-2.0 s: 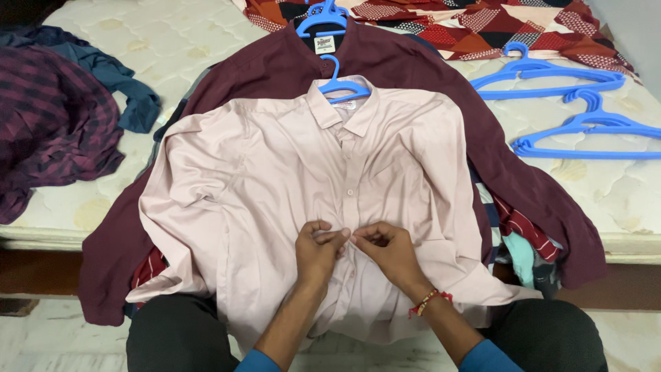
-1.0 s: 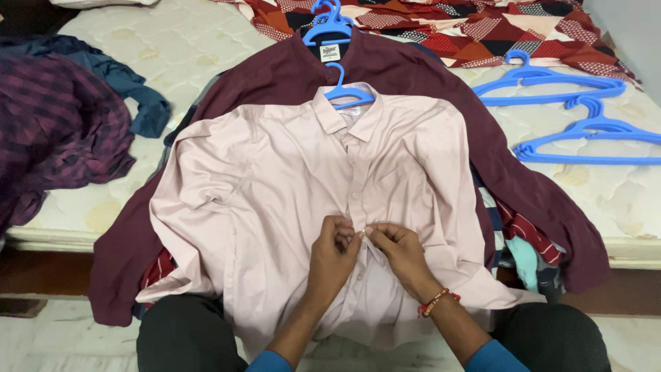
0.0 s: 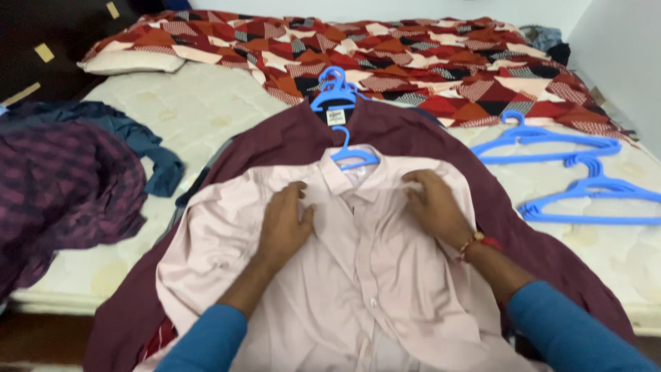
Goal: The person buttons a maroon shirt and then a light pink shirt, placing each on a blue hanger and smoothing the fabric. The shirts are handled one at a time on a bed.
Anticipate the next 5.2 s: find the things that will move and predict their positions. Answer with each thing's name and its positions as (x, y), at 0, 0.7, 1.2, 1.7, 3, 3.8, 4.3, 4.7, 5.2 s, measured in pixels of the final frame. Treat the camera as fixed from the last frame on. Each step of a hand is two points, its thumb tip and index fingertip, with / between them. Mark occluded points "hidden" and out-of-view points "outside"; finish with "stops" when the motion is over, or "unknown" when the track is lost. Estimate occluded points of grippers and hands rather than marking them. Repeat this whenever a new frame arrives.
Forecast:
light pink shirt: (351, 284) (349, 253) (347, 253) (336, 274) (384, 240) (422, 154) (418, 177) (407, 188) (354, 169)
blue plastic hanger: (347, 154) (345, 145) (364, 104) (353, 60) outside hidden outside outside hidden
left hand: (311, 208)/(304, 187) (293, 187)/(290, 170) (291, 173)/(290, 162) (271, 145)/(257, 123) outside outside outside unknown
right hand: (410, 192)/(407, 179) (404, 162)/(401, 155) (431, 137)/(435, 122) (462, 123)/(465, 100) outside unknown

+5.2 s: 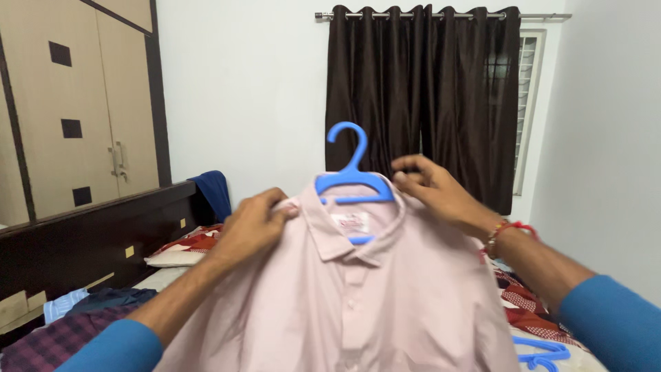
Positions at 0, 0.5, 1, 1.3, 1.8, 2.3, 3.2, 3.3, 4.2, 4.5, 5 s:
light pink shirt: (346, 305) (341, 304) (357, 310) (375, 314) (344, 341) (355, 362) outside outside outside outside outside
blue plastic hanger: (351, 175) (333, 177) (350, 181) (361, 200) (346, 217) (344, 244) (335, 271) stops
left hand: (291, 210)/(288, 208) (278, 211)/(272, 212) (299, 235)/(289, 226) (284, 278)/(281, 281) (274, 253)/(271, 256) (281, 276)/(286, 271) (283, 344)/(278, 322) outside/(286, 350) outside outside outside
right hand: (399, 179)/(394, 170) (445, 206)/(444, 216) (459, 206)/(455, 209) (470, 212)/(464, 222) (412, 245)/(417, 248) (412, 260)/(412, 258) (351, 335)/(350, 321) outside/(338, 360) outside outside outside

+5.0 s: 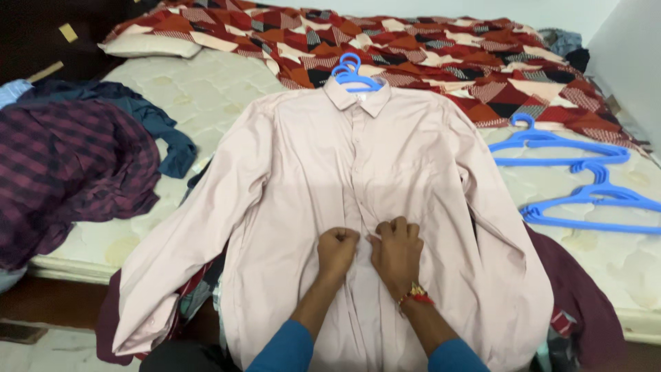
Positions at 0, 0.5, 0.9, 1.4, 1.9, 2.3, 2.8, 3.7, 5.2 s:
light pink shirt: (356, 212) (358, 216) (361, 217) (359, 219) (360, 220) (360, 221) (358, 220) (359, 223) (358, 227)
left hand: (356, 233)/(355, 236) (356, 235)/(357, 235) (355, 236)/(357, 236) (357, 239)/(359, 238) (359, 241)/(361, 240) (358, 242)/(360, 241) (358, 241)/(359, 240) (359, 238)/(362, 245) (346, 248)/(345, 238)
right hand: (371, 237)/(378, 232) (378, 234)/(385, 233) (365, 240)/(369, 236) (365, 241)/(362, 240) (366, 240)/(363, 240) (366, 243)/(363, 240) (373, 237)/(365, 242) (364, 244)/(363, 245) (371, 249)/(367, 237)

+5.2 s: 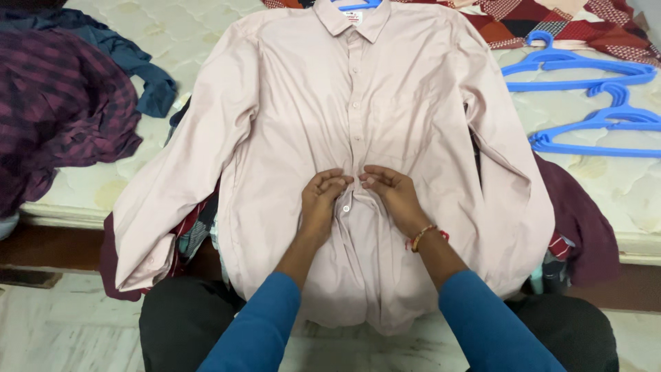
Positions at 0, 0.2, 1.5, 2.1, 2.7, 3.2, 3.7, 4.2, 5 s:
left hand: (343, 182)/(341, 172) (340, 196)/(338, 184) (366, 210)/(362, 212) (367, 218)/(366, 220) (363, 217)/(366, 219) (361, 216)/(363, 219) (361, 216)/(365, 219) (360, 212)/(361, 221) (360, 211)/(359, 222)
right hand: (369, 183)/(365, 171) (373, 194)/(377, 177) (377, 221)/(382, 212) (382, 220)/(382, 224) (373, 220)/(371, 224) (382, 214)/(372, 215) (370, 219)/(365, 218) (366, 220)/(365, 222) (374, 215)/(369, 215)

